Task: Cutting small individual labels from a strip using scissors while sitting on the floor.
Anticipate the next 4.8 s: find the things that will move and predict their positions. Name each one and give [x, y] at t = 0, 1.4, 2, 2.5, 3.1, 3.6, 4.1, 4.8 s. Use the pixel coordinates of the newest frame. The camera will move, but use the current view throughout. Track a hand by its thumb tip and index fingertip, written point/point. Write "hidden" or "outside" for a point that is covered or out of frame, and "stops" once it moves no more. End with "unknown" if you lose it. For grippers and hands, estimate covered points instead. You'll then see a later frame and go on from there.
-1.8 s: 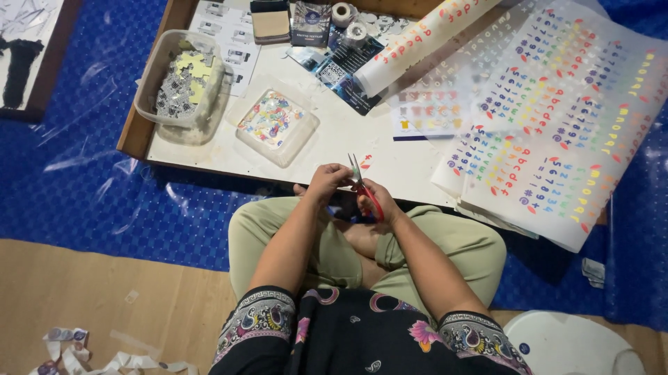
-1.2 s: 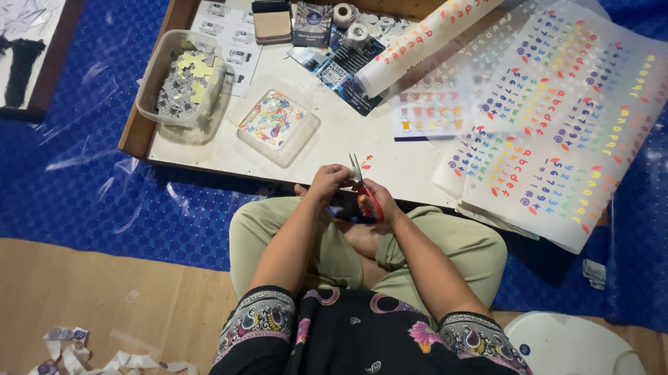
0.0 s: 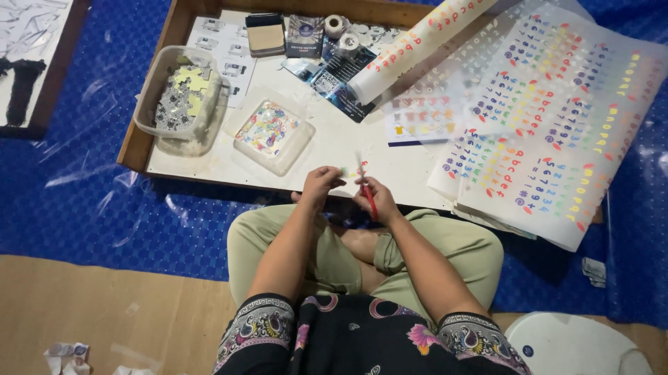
red-handled scissors: [365, 187] [372, 176] [375, 175] [358, 188] stops
small translucent label piece with green print: [343, 172] [351, 176] [356, 184] [342, 169] [348, 176] stops
left hand: [341, 171]/[340, 173] [344, 174]/[342, 175] [352, 184]/[350, 182] [343, 172]/[339, 174] [349, 179]/[345, 180] stops
right hand: [354, 199]/[357, 183] [355, 188]/[362, 172] [358, 184]/[369, 167] [347, 195]/[350, 183] [344, 197]/[347, 189] [344, 195]/[348, 191] [346, 196]/[349, 193] [349, 199]/[351, 192]

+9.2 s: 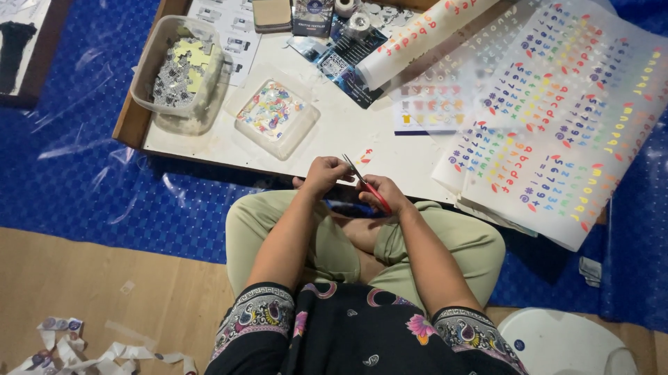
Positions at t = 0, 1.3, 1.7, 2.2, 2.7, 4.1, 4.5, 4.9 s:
left hand: [347, 169]/[351, 170] [350, 172]/[355, 175] [356, 176]/[356, 179] [359, 177]/[358, 181] [352, 171]/[353, 173] stops

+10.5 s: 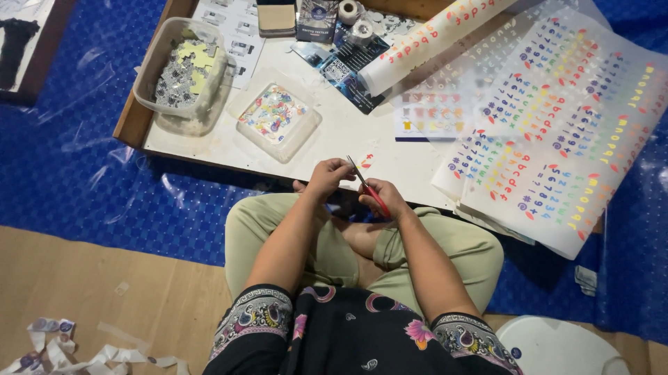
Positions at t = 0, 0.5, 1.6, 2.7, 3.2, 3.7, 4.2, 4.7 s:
red-handled scissors: [365, 184] [365, 185] [367, 184] [367, 185] [366, 186] [374, 186] [381, 173] [374, 175]
small translucent label piece with green print: [353, 169] [355, 172] [356, 173] [358, 174] [345, 158] [347, 159] [363, 180] [361, 179]
left hand: [350, 167]/[353, 169] [352, 171]/[354, 172] [353, 175]/[356, 176] [355, 175]/[358, 176] [342, 162]/[344, 160] [343, 164]/[345, 162] [357, 183]/[358, 183] [355, 179]/[355, 181]
right hand: [357, 200]/[360, 194] [358, 199]/[360, 193] [359, 198]/[360, 191] [355, 200]/[356, 185] [363, 197]/[362, 196] [367, 193]/[366, 192] [363, 185]/[372, 168] [364, 181]/[369, 170]

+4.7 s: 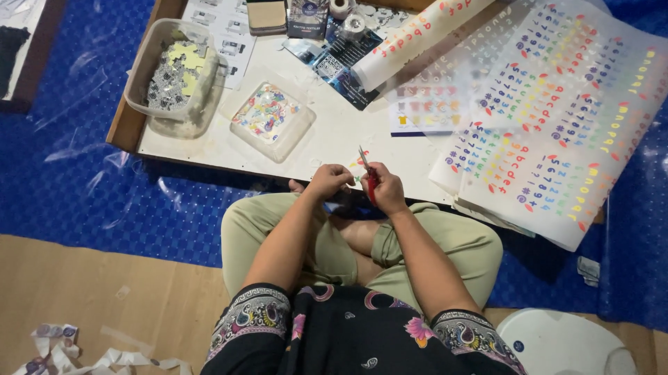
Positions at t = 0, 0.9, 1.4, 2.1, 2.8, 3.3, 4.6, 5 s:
red-handled scissors: [371, 174] [364, 184] [363, 186] [362, 182] [363, 182] stops
small translucent label piece with green print: [357, 178] [340, 162] [342, 162] [351, 171] stops
left hand: [351, 178]/[352, 180] [335, 160]/[337, 162] [336, 160]/[338, 163] [348, 173]/[349, 173] [347, 174]/[352, 176] [347, 176]/[351, 178] [350, 168]/[353, 169] [352, 172]/[355, 172]
right hand: [360, 181]/[365, 169] [355, 195]/[359, 196] [355, 196]/[359, 198] [355, 194]/[356, 191] [356, 193]/[358, 189] stops

